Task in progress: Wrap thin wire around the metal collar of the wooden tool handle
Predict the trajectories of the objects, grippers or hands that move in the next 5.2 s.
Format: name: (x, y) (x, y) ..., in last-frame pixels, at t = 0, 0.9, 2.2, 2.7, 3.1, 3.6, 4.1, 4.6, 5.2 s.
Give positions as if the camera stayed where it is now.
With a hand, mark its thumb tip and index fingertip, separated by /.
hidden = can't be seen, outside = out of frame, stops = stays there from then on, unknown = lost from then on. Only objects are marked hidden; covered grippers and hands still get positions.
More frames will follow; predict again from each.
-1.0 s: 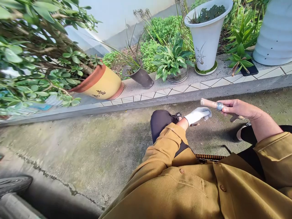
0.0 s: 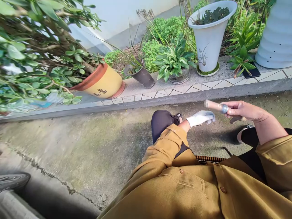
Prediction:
wooden-handled tool with metal collar: (225, 109) (227, 113) (223, 106) (221, 124) (221, 111) (223, 113) (220, 115) (221, 119) (222, 109)
small wooden wire spool stick: hidden (195, 125) hidden (198, 130) (198, 127) (197, 133) (201, 127) (199, 131) (198, 129)
thin metal wire: hidden hidden (218, 115) (214, 123) hidden hidden hidden hidden hidden
left hand: (215, 118)/(214, 121) (212, 115)/(211, 117) (217, 125)/(215, 126) (213, 118)/(211, 121) (212, 114)/(211, 117) (215, 121)/(213, 124) (209, 112)/(207, 114) (212, 120)/(210, 123) (214, 116)/(212, 120)
right hand: (225, 113)/(217, 107) (229, 118)/(219, 112) (223, 109)/(221, 106) (225, 127)/(219, 128) (223, 115)/(215, 109) (224, 116)/(222, 113) (222, 121)/(214, 116) (224, 121)/(221, 120) (223, 113)/(215, 109)

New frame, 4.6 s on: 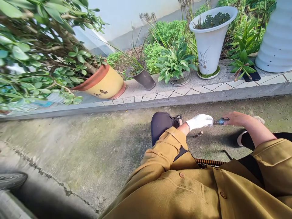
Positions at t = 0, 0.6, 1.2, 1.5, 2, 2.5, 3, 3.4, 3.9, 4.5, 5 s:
wooden-handled tool with metal collar: (222, 122) (222, 113) (221, 129) (225, 112) (224, 112) (225, 128) (224, 107) (222, 124) (221, 115) (222, 123) (226, 105)
small wooden wire spool stick: (199, 134) (198, 132) (207, 128) (209, 131) (212, 135) (196, 135) (200, 130) (205, 135) (202, 132) (204, 131) (205, 133)
thin metal wire: hidden hidden (215, 125) (215, 124) (215, 122) (215, 121) (217, 114) hidden hidden hidden (217, 112)
left hand: (212, 123)/(211, 126) (214, 119)/(212, 123) (212, 123)/(211, 125) (211, 117)/(212, 120) (216, 123)/(213, 126) (211, 115)/(210, 119) (214, 120)/(213, 123) (213, 124)/(212, 127) (212, 117)/(211, 120) (214, 125)/(212, 128) (215, 122)/(214, 127)
right hand: (224, 124)/(221, 123) (224, 116)/(216, 112) (225, 132)/(221, 133) (227, 116)/(218, 109) (225, 114)/(224, 112) (230, 130)/(222, 129) (223, 111)/(217, 104) (226, 127)/(224, 127) (223, 121)/(215, 114) (226, 126)/(222, 126) (226, 108)/(224, 101)

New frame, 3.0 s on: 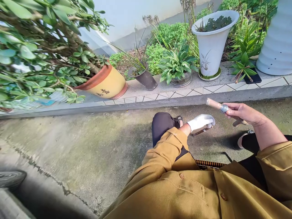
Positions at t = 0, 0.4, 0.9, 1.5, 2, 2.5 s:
wooden-handled tool with metal collar: (224, 108) (223, 126) (222, 117) (223, 125) (226, 106) (224, 120)
small wooden wire spool stick: (201, 131) (206, 136) (203, 133) (204, 132) (205, 134) (206, 137)
left hand: (214, 121)/(214, 124) (213, 125)/(213, 129) (212, 118)/(211, 121) (214, 127)/(212, 129) (216, 124)/(215, 128) (216, 129)/(215, 133)
right hand: (224, 112)/(218, 106) (227, 129)/(224, 129) (224, 122)/(216, 115) (226, 128)/(223, 128) (227, 109)/(225, 103) (227, 122)/(224, 120)

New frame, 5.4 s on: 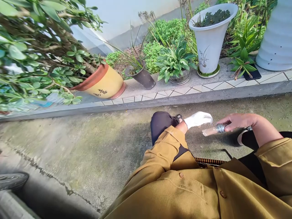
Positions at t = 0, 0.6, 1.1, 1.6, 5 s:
wooden-handled tool with metal collar: (220, 128) (223, 113) (220, 120) (223, 116) (223, 128)
small wooden wire spool stick: hidden (208, 131) (201, 130) (205, 131) (201, 128)
left hand: (212, 121)/(211, 123) (215, 127)/(214, 129) (209, 114)/(209, 116) (215, 126)/(213, 129) (215, 119)/(210, 122)
right hand: (225, 131)/(218, 129) (224, 116)/(223, 114) (223, 125)/(215, 120) (225, 120)/(223, 117) (231, 133)/(219, 128)

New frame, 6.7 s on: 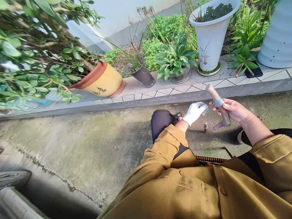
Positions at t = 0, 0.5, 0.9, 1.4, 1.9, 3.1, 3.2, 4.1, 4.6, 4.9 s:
wooden-handled tool with metal collar: (220, 103) (218, 107) (221, 101) (222, 99) (222, 98) (219, 102) (219, 102) (215, 102) stops
small wooden wire spool stick: (206, 127) (200, 130) (206, 129) (202, 129) (203, 129) (202, 129) (202, 129) (202, 129) (204, 130) (202, 131)
left hand: (207, 106)/(207, 110) (201, 105)/(201, 108) (208, 110)/(209, 108) (210, 112)/(213, 111) (212, 112)/(211, 105) (213, 115)/(212, 114) (212, 114)/(210, 116) (211, 113)/(210, 111) stops
right hand: (221, 105)/(213, 103) (221, 108)/(211, 107) (223, 103)/(215, 101) (223, 100)/(216, 98) (223, 99)/(217, 97) (221, 104)/(214, 103) (220, 104)/(214, 103) (214, 104)/(212, 103) stops

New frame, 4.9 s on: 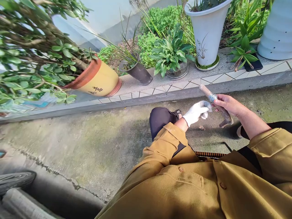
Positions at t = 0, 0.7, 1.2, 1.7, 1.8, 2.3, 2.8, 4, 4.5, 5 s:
wooden-handled tool with metal collar: (214, 100) (221, 94) (234, 88) (229, 75) (231, 72) (226, 86) (211, 109) (221, 109) (224, 84) hidden
small wooden wire spool stick: (201, 128) (203, 128) (201, 130) (204, 137) (203, 132) (195, 128) (199, 115) (200, 114) (207, 113) (202, 115)
thin metal wire: hidden (215, 107) (217, 103) (221, 111) (221, 106) (216, 100) (207, 97) (217, 105) (217, 92) (219, 107)
left hand: (210, 110)/(209, 107) (213, 114)/(212, 113) (208, 119)/(210, 118) (212, 114)/(218, 114) (211, 112)/(215, 114) (206, 111)/(206, 112) (203, 88)/(207, 87) (214, 102)/(214, 104) (216, 100)/(216, 104) (215, 103)/(214, 104)
right hand: (211, 101)/(211, 101) (219, 95)/(220, 96) (231, 89)/(231, 90) (227, 81)/(222, 78) (229, 77)/(227, 77) (225, 88)/(228, 85) (213, 113)/(210, 111) (224, 111)/(219, 109) (223, 86)/(221, 85) unknown

